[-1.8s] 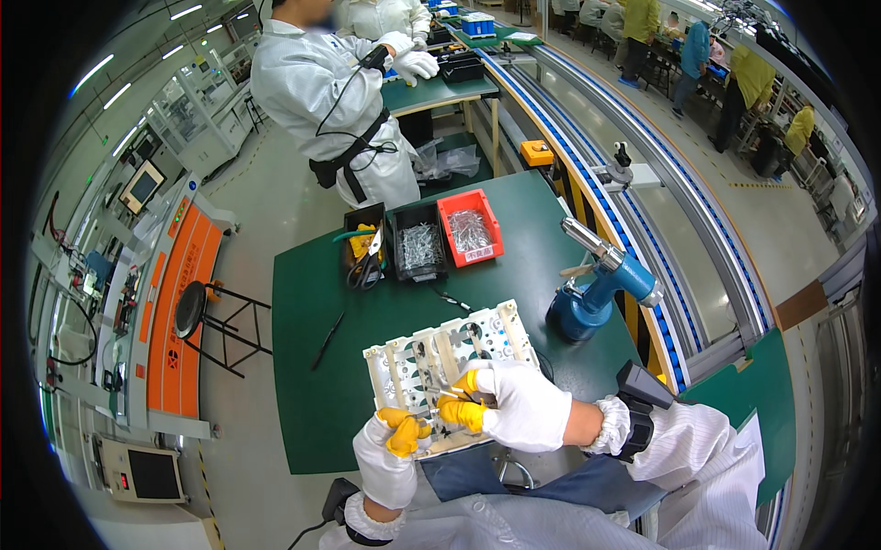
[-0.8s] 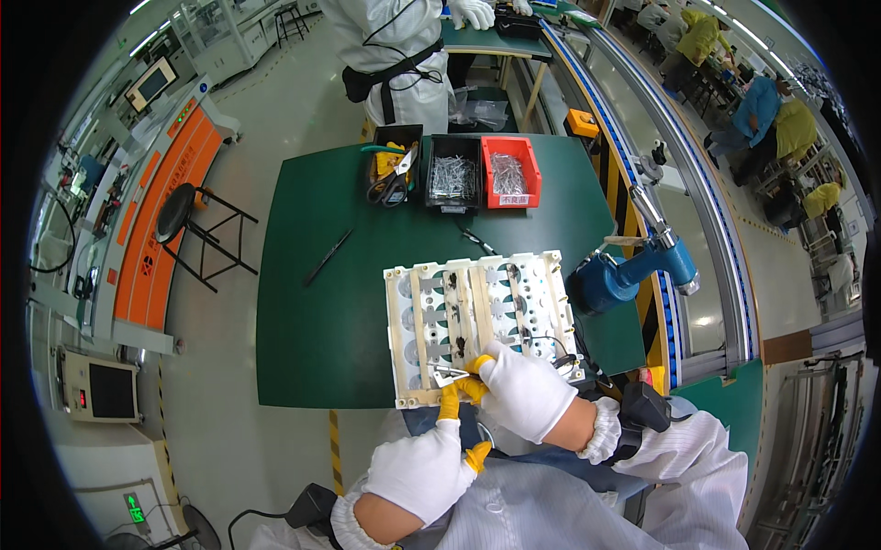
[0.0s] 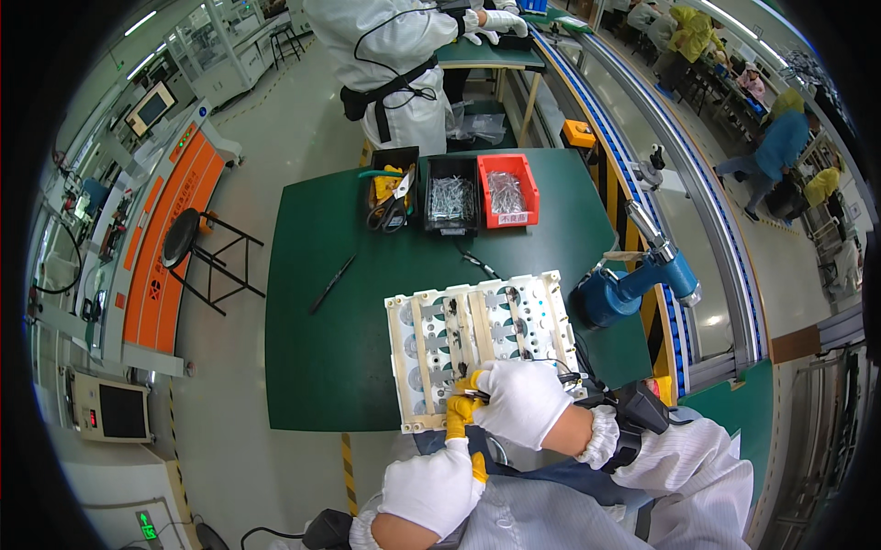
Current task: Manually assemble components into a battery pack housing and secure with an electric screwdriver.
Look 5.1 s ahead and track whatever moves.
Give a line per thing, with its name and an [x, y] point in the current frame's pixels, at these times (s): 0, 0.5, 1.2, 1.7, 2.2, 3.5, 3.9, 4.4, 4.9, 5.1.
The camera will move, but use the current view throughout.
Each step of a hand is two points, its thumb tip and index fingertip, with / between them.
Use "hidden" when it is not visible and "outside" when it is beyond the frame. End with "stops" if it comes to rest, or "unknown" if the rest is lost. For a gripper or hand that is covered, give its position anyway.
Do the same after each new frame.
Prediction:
blue pneumatic rivet gun: [637, 279] [637, 279] [637, 279] [637, 279] [637, 279] [637, 279] [637, 279] [639, 255] [540, 420] [532, 418]
black wire harness with metal terminals: [475, 395] [461, 394] hidden hidden hidden [449, 393] [470, 400] [509, 395] [491, 393] [490, 391]
left hand: [477, 469]/[443, 445] [470, 471]/[437, 451] [439, 217]/[435, 204] [446, 213]/[441, 203] [450, 207]/[444, 205] [426, 413]/[418, 400] [442, 423]/[432, 409] [459, 431]/[437, 415] [466, 429]/[450, 414] [463, 430]/[452, 416]
right hand: [473, 407]/[477, 395] [462, 408]/[466, 395] [441, 393]/[439, 378] [454, 392]/[449, 381] [464, 408]/[458, 393] [462, 410]/[469, 397] [506, 390]/[512, 369] [625, 245]/[618, 230] [540, 451]/[547, 424] [530, 449]/[543, 422]

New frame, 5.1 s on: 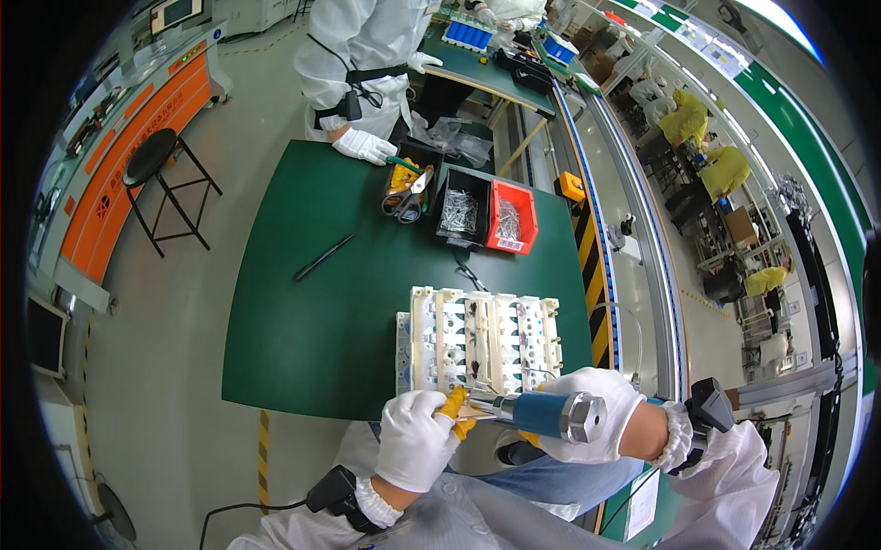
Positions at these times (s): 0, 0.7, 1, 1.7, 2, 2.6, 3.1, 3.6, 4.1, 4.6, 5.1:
blue pneumatic rivet gun: [540, 415] [533, 405] [534, 403] [525, 400] [496, 387] [487, 383] [638, 297] [551, 209] [544, 211] [602, 266] [613, 319]
black wire harness with metal terminals: [487, 392] hidden hidden hidden hidden hidden [507, 406] [501, 400] [506, 399] [514, 401] [500, 402]
left hand: [454, 427]/[449, 412] [459, 427]/[445, 418] [460, 424]/[450, 414] [457, 425]/[450, 413] [475, 466]/[466, 441] [464, 452]/[460, 432] [444, 412]/[433, 415] [447, 402]/[455, 393] [444, 405]/[450, 394] [447, 399]/[457, 391] [428, 403]/[439, 391]
right hand: [539, 441]/[544, 420] [525, 431]/[543, 420] [521, 434]/[548, 421] [517, 430]/[522, 410] [498, 419]/[497, 401] [488, 412]/[502, 400] [591, 284]/[582, 273] [538, 208]/[538, 205] [533, 215]/[531, 214] [579, 238]/[575, 236] [587, 300]/[583, 290]

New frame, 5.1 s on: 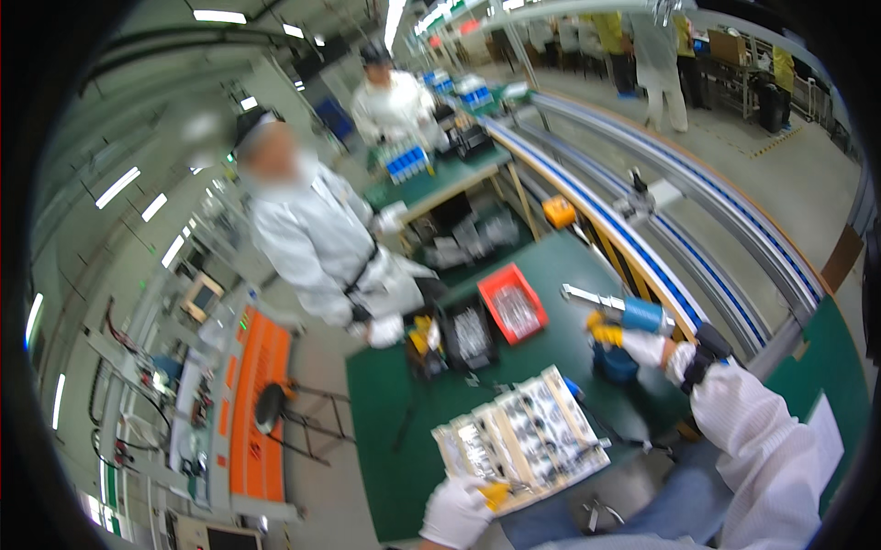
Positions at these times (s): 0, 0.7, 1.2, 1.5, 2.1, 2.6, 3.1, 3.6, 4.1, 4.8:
left hand: [488, 502]/[492, 490] [475, 491]/[482, 484] [338, 434]/[347, 436] [356, 464]/[363, 475] [358, 451]/[364, 460] stops

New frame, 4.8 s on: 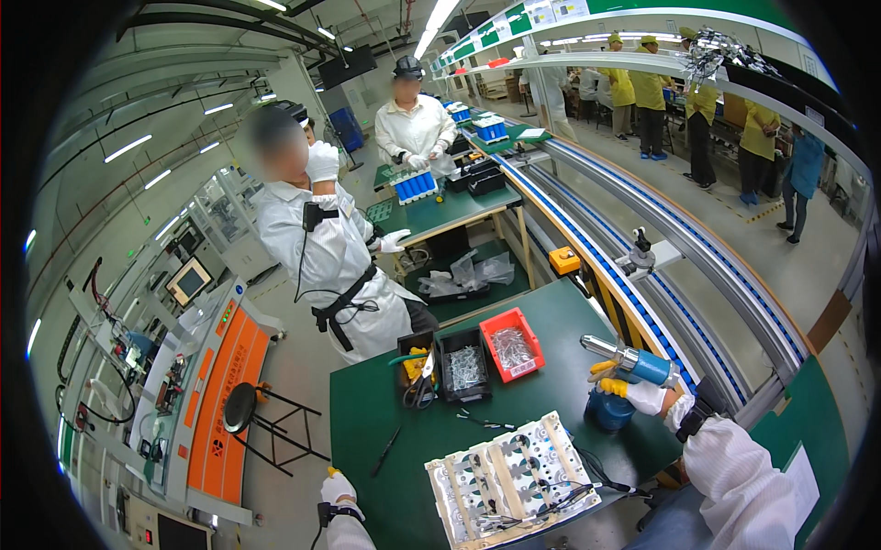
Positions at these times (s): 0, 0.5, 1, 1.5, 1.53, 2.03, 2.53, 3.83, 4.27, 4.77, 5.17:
black wire harness with metal terminals: [538, 514] [538, 514] [538, 514] [538, 514] [538, 514] [538, 514] [538, 514] [538, 514] [507, 523] [498, 521] [499, 518]
right hand: [605, 387]/[597, 369] [606, 385]/[597, 369] [605, 385]/[596, 368] [606, 388]/[598, 372] [606, 387]/[598, 371] [607, 375]/[599, 364] [609, 377]/[601, 366] [599, 483]/[610, 474] [517, 527]/[510, 517] [513, 522]/[505, 511] [516, 516]/[511, 505]

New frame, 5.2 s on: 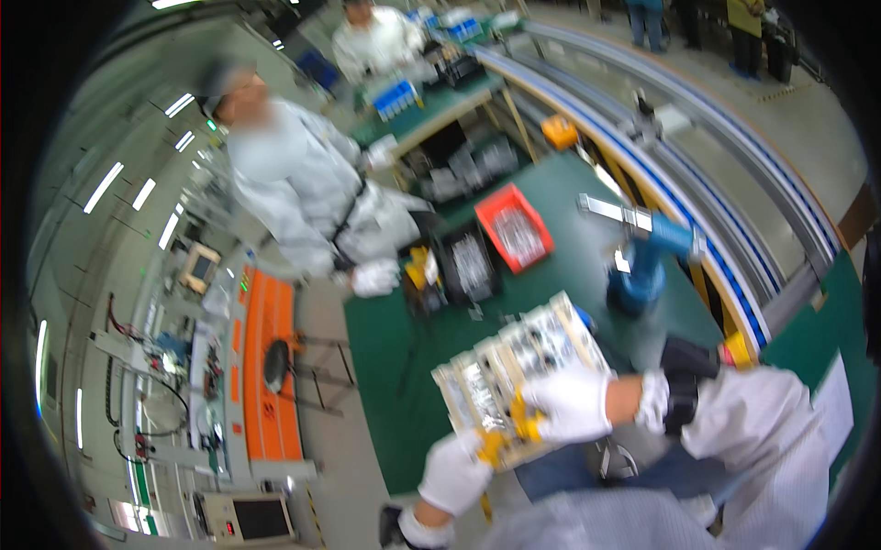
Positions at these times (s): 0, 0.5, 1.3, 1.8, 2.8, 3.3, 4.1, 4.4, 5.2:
black wire harness with metal terminals: [520, 429] [506, 419] [507, 422] [517, 420] [508, 405] [514, 416] [501, 418] stops
left hand: [488, 451]/[494, 439] [483, 414]/[495, 432] [486, 419]/[490, 420] [481, 433]/[495, 426] [492, 415]/[461, 391] [490, 421]/[468, 401] [488, 420]/[466, 400] [471, 321]/[435, 295] [478, 245]/[466, 240]
right hand: [536, 426]/[531, 413] [525, 420]/[521, 404] [512, 425]/[510, 416] [519, 428]/[522, 412] [518, 410]/[521, 401] [514, 428]/[524, 416] [507, 433]/[515, 419] [509, 428]/[516, 416] [498, 429]/[505, 413]

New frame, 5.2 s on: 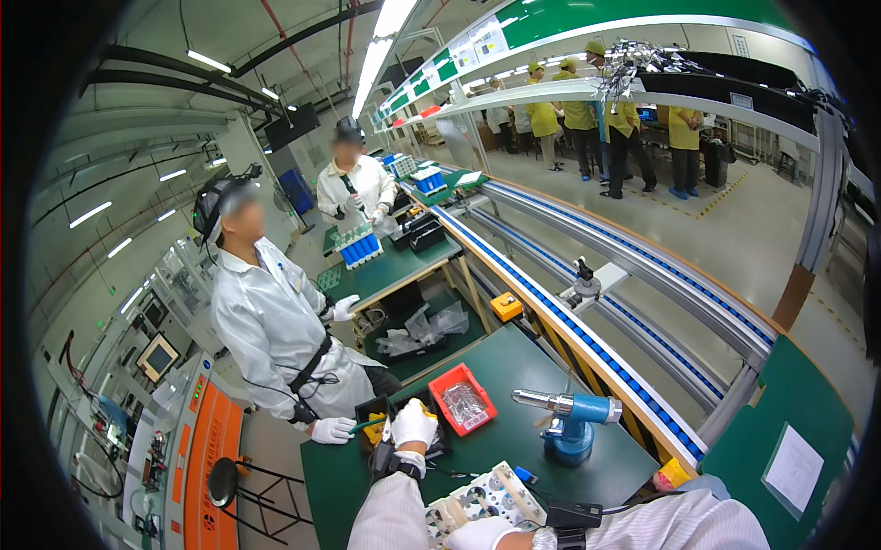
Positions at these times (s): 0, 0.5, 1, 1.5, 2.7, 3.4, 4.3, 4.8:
left hand: [429, 415]/[419, 409] [379, 496]/[376, 486] outside outside outside outside/[437, 548] outside/[444, 545] outside/[444, 544]

